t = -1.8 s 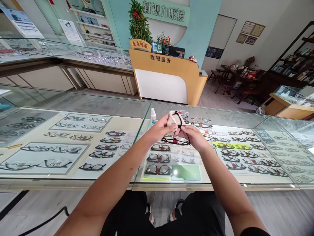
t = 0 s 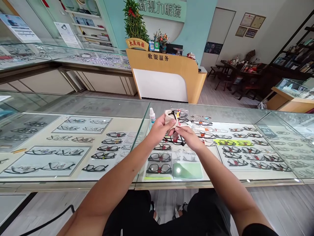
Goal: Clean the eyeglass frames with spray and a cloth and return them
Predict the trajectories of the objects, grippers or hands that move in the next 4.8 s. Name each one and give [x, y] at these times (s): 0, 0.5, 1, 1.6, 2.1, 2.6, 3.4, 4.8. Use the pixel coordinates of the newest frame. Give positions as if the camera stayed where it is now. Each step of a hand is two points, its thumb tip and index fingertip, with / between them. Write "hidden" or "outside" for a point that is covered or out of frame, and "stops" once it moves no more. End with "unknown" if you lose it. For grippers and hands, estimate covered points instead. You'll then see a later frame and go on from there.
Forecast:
black eyeglasses with yellow tag: [177, 125] [185, 119] stops
beige cleaning cloth: [170, 119] [170, 121] [181, 130] [178, 133] [176, 131] [178, 131] [178, 135] [178, 132]
left hand: [178, 119]/[175, 122] [168, 110]/[170, 117] [187, 129]/[182, 132] [180, 121]/[182, 131] [180, 120]/[183, 129] [186, 130]/[185, 123] [182, 124]/[184, 128] [185, 129]/[183, 126]
right hand: [174, 128]/[170, 137] [187, 119]/[180, 126] [186, 118]/[179, 122] [185, 119]/[175, 122] [183, 121]/[174, 123] [184, 119]/[176, 122] [185, 118]/[176, 120] [184, 119]/[176, 123]

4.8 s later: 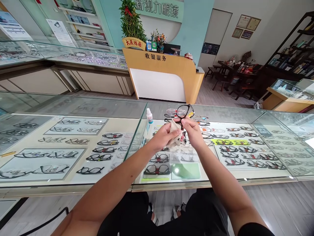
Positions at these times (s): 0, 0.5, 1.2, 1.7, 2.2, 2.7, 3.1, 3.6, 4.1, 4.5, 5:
black eyeglasses with yellow tag: [182, 119] [182, 119] [185, 117] [198, 112] [197, 115] [190, 132] [189, 131] [175, 115] stops
beige cleaning cloth: [175, 132] [175, 137] [180, 134] [183, 150] [185, 161] [181, 162] stops
left hand: [183, 130]/[181, 126] [182, 131]/[184, 128] [181, 126]/[179, 133] [191, 143]/[187, 147] [191, 148]/[189, 150] [185, 138]/[178, 113] [183, 137]/[175, 117] [169, 118]/[159, 106] [173, 122]/[160, 109] [173, 122]/[158, 109] [174, 122]/[160, 108]
right hand: [181, 119]/[173, 123] [182, 119]/[174, 121] [187, 118]/[183, 120] [202, 109]/[194, 114] [206, 111]/[194, 119] [203, 132]/[189, 137] [204, 127]/[188, 138] [195, 120]/[188, 114] [181, 124]/[191, 110] stops

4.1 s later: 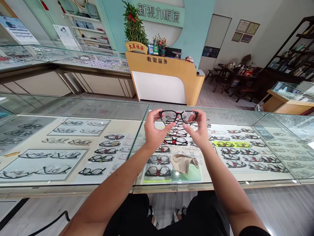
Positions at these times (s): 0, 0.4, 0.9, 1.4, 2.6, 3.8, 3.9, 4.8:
black eyeglasses with yellow tag: [179, 117] [177, 117] [178, 116] [179, 115] [182, 78] [184, 76] [183, 76] [187, 81]
left hand: [175, 123]/[162, 110] [175, 123]/[160, 111] [176, 123]/[162, 109] [174, 120]/[163, 107] [179, 87]/[160, 64] [176, 89]/[159, 64] [176, 88]/[158, 64] [180, 92]/[162, 66]
right hand: [183, 125]/[192, 112] [181, 124]/[191, 112] [182, 123]/[191, 112] [183, 121]/[193, 111] [190, 89]/[198, 78] [191, 90]/[209, 66] [190, 90]/[207, 64] [221, 73]/[208, 72]

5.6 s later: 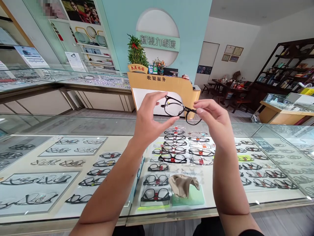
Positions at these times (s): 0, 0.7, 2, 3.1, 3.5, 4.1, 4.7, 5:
black eyeglasses with yellow tag: [183, 110] [183, 115] [186, 109] [187, 114] [194, 127] [198, 125] [197, 128] [198, 129]
left hand: [177, 118]/[169, 95] [179, 123]/[176, 99] [171, 111]/[165, 100] [182, 117]/[183, 118] [190, 128]/[189, 129] [197, 126]/[196, 125] stops
right hand: [198, 109]/[195, 108] [188, 118]/[185, 120] [190, 112]/[188, 114] [228, 122]/[232, 134] [232, 125]/[229, 137] [231, 127]/[227, 136] stops

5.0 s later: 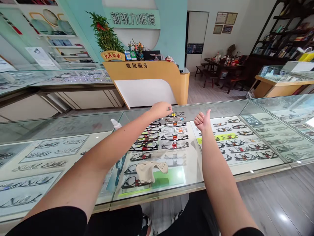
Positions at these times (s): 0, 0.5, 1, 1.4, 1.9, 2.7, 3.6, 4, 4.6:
black eyeglasses with red tag: [144, 147] [144, 147] [149, 148] [143, 141] [138, 128] [139, 128] [140, 127] [139, 128] [141, 130]
left hand: [171, 112]/[170, 113] [142, 141]/[142, 142] [145, 149]/[146, 150] [142, 140]/[141, 141] [131, 127]/[134, 129] [135, 129]/[138, 130] [133, 128]/[136, 129] [132, 127]/[134, 130] [136, 130]/[138, 132]
right hand: [210, 108]/[204, 118] [208, 106]/[204, 118] [207, 106]/[205, 118] [194, 100]/[198, 114] [138, 131]/[146, 129] [132, 136]/[145, 130] [152, 129]/[156, 126] [159, 119]/[162, 121] [135, 130]/[150, 127]

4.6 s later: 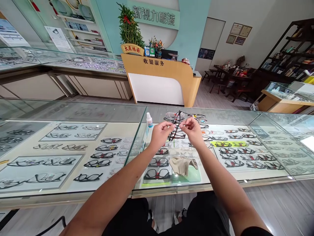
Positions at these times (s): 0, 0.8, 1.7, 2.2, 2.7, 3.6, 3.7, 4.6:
black eyeglasses with red tag: [176, 126] [177, 128] [169, 123] [163, 116] [174, 123] [182, 122] [182, 121] [179, 123]
left hand: [176, 125]/[173, 127] [177, 127]/[175, 129] [170, 120]/[167, 122] [164, 116]/[160, 118] [175, 124]/[173, 124] [155, 117]/[149, 111] [153, 118]/[144, 112] [144, 108]/[157, 129]

